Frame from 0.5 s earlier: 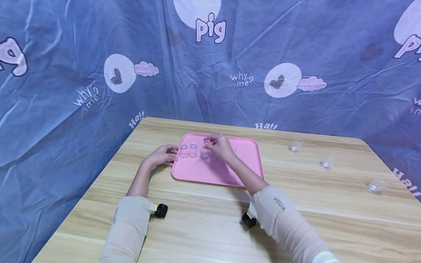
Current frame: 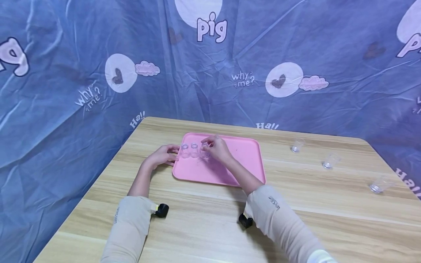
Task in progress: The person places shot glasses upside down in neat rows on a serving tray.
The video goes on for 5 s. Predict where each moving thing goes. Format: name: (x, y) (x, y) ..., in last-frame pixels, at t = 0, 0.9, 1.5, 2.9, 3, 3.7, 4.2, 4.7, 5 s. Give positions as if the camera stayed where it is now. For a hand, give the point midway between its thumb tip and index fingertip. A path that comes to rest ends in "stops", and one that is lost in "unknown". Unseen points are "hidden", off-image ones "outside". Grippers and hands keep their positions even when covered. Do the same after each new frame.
right hand: (205, 146) (205, 147) (212, 141) (302, 136) (305, 137) (306, 144) (302, 147) stops

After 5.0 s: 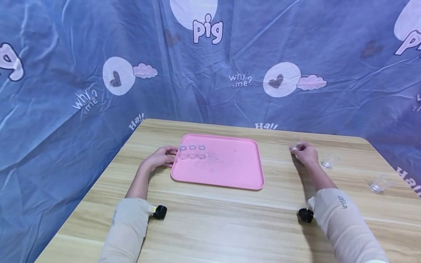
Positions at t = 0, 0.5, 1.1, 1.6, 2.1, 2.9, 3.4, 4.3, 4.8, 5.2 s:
clear shot glass: (296, 146) (295, 147) (292, 147) (282, 144) (268, 141) (244, 143) (232, 143) (219, 145) stops
right hand: (301, 150) (300, 150) (296, 150) (286, 146) (270, 143) (246, 145) (235, 147) (223, 151) (228, 151) (227, 150)

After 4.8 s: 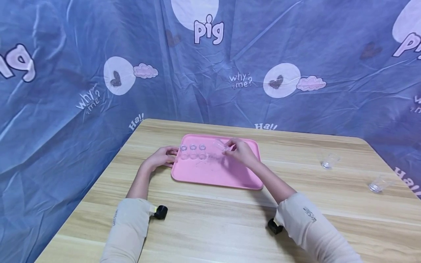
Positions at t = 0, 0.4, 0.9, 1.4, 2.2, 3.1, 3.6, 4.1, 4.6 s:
clear shot glass: (221, 145) (220, 145) (218, 149) (215, 150) (213, 152) stops
right hand: (228, 151) (227, 150) (222, 145) (216, 146) (213, 147) (217, 144) (242, 138) (282, 135) (306, 135)

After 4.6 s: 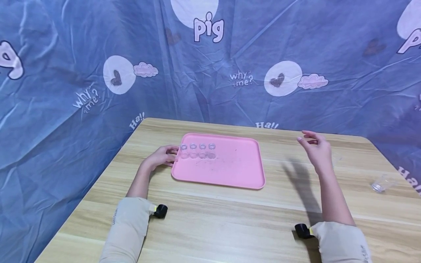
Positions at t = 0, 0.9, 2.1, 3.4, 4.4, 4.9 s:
clear shot glass: (334, 159) (334, 159) (332, 160) (309, 157) (276, 145) (256, 143)
right hand: (307, 134) (345, 149) (336, 166) (315, 156) (279, 148) (259, 145)

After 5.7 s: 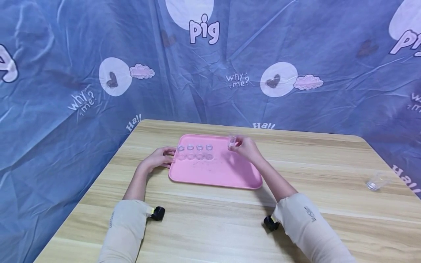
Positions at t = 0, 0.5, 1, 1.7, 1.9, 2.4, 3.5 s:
clear shot glass: (232, 142) (228, 145) (226, 148) (223, 149) (221, 150) (218, 151) (218, 152)
right hand: (235, 147) (233, 150) (233, 150) (228, 148) (224, 147) (221, 148) (230, 142)

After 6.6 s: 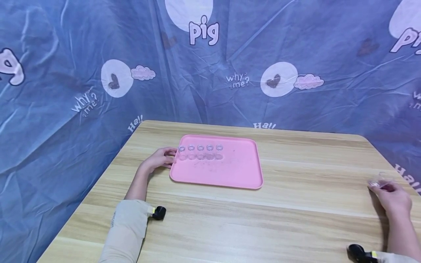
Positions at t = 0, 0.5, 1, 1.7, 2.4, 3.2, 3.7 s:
clear shot glass: hidden (378, 181) (372, 178) (357, 163) (330, 150) (290, 145) (270, 143)

